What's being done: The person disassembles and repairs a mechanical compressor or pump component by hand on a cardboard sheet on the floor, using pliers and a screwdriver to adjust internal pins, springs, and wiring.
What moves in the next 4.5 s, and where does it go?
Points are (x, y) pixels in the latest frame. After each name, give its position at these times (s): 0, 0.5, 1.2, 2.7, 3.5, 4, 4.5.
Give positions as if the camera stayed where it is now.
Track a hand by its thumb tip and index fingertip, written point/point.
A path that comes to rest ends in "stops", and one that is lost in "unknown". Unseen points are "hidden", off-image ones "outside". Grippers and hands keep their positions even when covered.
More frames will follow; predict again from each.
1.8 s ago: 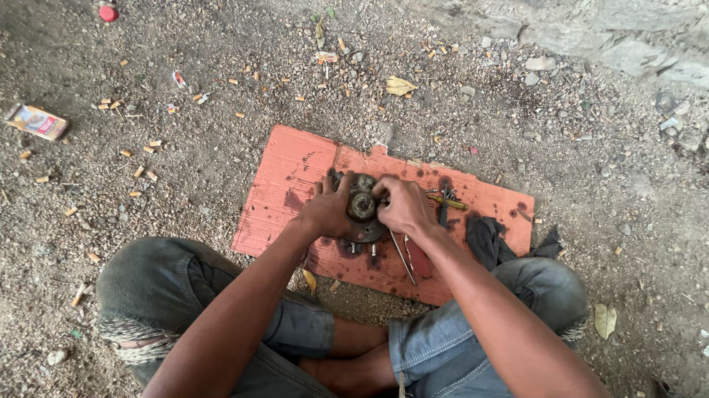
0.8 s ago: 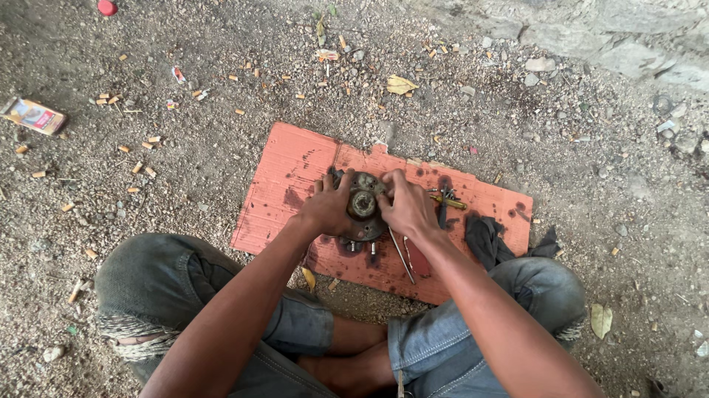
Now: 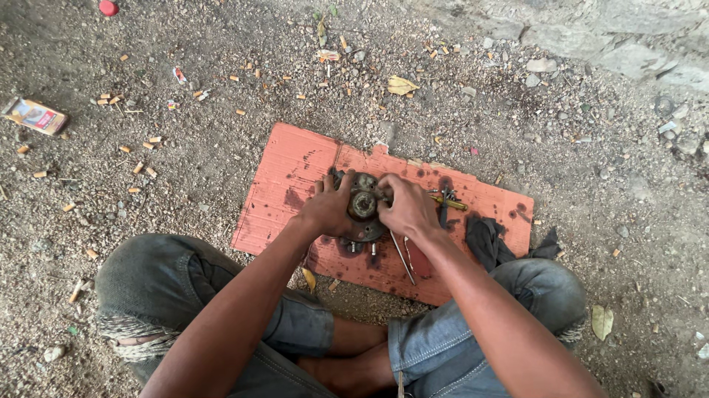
round metal cover plate: (362, 209) (362, 209) (362, 209) (366, 207) (318, 145) (357, 190) (367, 196)
left hand: (359, 242)/(347, 169) (361, 242)/(347, 168) (359, 242)/(347, 167) (367, 253)/(368, 172) (299, 136)/(319, 133) (321, 146)/(372, 167) (332, 156)/(373, 178)
right hand: (388, 205)/(381, 187) (389, 203)/(385, 195) (392, 206)/(378, 188) (432, 192)/(435, 185) (408, 204)/(409, 196) (401, 185)/(400, 192) (403, 181)/(399, 199)

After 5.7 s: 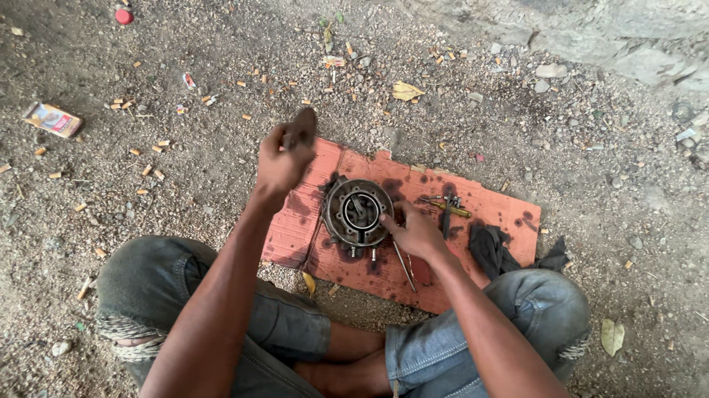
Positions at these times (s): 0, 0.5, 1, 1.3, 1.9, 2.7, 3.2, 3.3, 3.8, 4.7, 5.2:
round metal cover plate: (301, 130) (304, 177) (295, 186) (286, 193) (288, 203) stops
left hand: (308, 152)/(304, 136) (319, 186)/(330, 174) (298, 217)/(310, 182) (318, 219)/(321, 198) (330, 228)/(355, 195) (328, 226)/(357, 194) (332, 229)/(358, 193) (329, 227)/(356, 194) (334, 234)/(353, 194) stops
right hand: (383, 218)/(394, 208) (387, 219)/(398, 209) (387, 217)/(391, 202) (365, 223)/(372, 212) (364, 215)/(370, 210) (363, 219)/(372, 206) (379, 214)/(383, 199) (378, 215)/(383, 201) (381, 209)/(384, 199) (414, 246)/(422, 235) (459, 224)/(468, 211)

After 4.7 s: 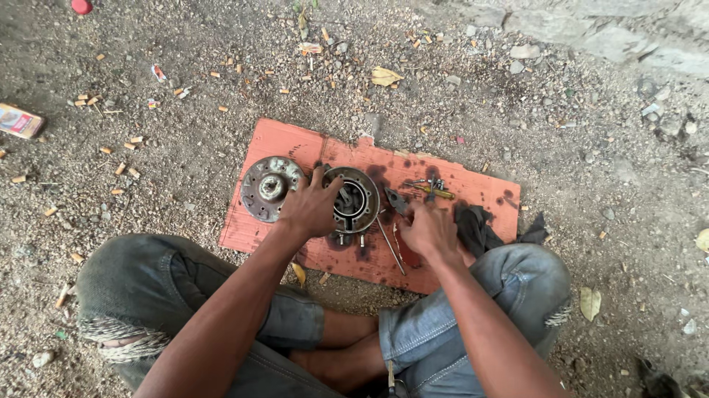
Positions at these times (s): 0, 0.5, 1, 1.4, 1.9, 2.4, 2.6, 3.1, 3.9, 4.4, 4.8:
yellow-handled screwdriver: (434, 191) (433, 190) (439, 197) (392, 188) (383, 188) (363, 187) (353, 187) hidden hidden hidden hidden
left hand: (324, 218)/(339, 179) (323, 218)/(340, 183) (320, 219)/(340, 185) (320, 219)/(346, 174) (319, 218)/(351, 182) (336, 226)/(321, 163) (347, 224)/(318, 166) (351, 201)/(323, 166) (358, 191)/(329, 163) (353, 201)/(330, 162) (352, 195)/(337, 162)
right hand: (402, 225)/(408, 214) (443, 201)/(451, 188) (447, 211)/(452, 201) (400, 192)/(402, 190) (384, 187)/(388, 185) (378, 189)/(384, 192) (371, 186)/(380, 188) (360, 189)/(371, 194) (379, 176)/(373, 181) (365, 188)/(374, 195) (364, 192)/(369, 194)

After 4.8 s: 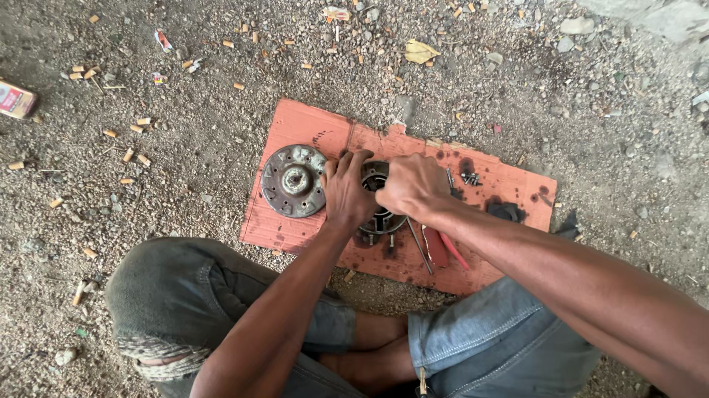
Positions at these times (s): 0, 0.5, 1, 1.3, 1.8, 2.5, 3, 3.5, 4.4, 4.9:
right hand: (399, 191)/(405, 194) (400, 187)/(408, 182) (417, 198)/(398, 185) (415, 189)/(401, 192) (407, 187)/(392, 192) (428, 188)/(422, 196) (424, 192)/(421, 198) (417, 195)/(397, 182) (414, 188)/(399, 183) (414, 187)/(403, 181)

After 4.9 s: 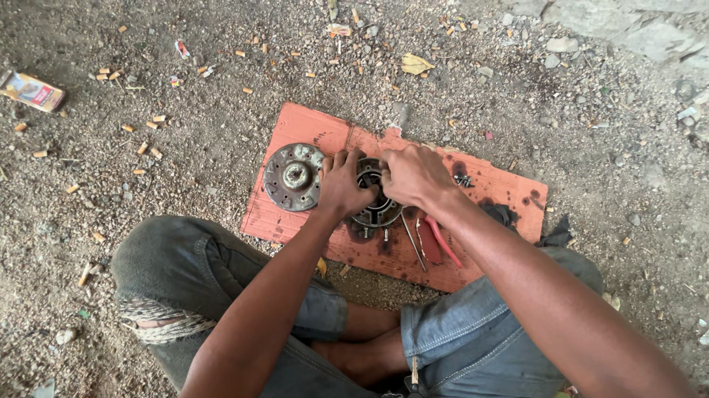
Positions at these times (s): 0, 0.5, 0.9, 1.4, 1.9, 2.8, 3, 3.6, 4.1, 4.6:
yellow-handled screwdriver: hidden (382, 167) (404, 167) (401, 165) (406, 157) (404, 161) (405, 167) (405, 166) (428, 165) (418, 170)
left hand: (373, 189)/(356, 148) (369, 180)/(379, 170) (377, 183)/(380, 172) (380, 180)/(384, 162) (392, 183)/(383, 162) (389, 178)/(386, 165) (390, 179)/(383, 163) (385, 186)/(379, 170) (377, 189)/(374, 174) (374, 191)/(374, 169)
right hand: (406, 176)/(396, 172) (386, 178)/(377, 171) (394, 175)/(394, 159) (385, 173)/(386, 154) (399, 162)/(391, 144) (399, 168)/(393, 145) (390, 173)/(388, 157) (399, 163)/(401, 151) (431, 158)/(433, 150) (411, 165)/(412, 160)

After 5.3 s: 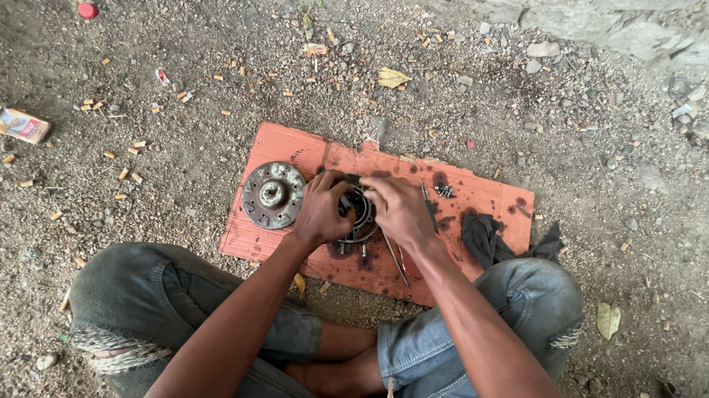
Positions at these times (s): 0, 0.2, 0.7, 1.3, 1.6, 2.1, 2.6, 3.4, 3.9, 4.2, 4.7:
yellow-handled screwdriver: (369, 192) (379, 198) (367, 195) (395, 193) (398, 194) (396, 194) (392, 208) (380, 224) (382, 222) (386, 217) (386, 216)
right hand: (373, 192)/(363, 184) (385, 190)/(374, 181) (360, 197)/(358, 187) (392, 188)/(390, 178) (392, 188)/(392, 179) (391, 189)/(391, 180) (382, 209)/(385, 197) (367, 220)/(372, 222) (368, 219)/(372, 218) (373, 216)/(378, 214) (374, 215)/(379, 214)

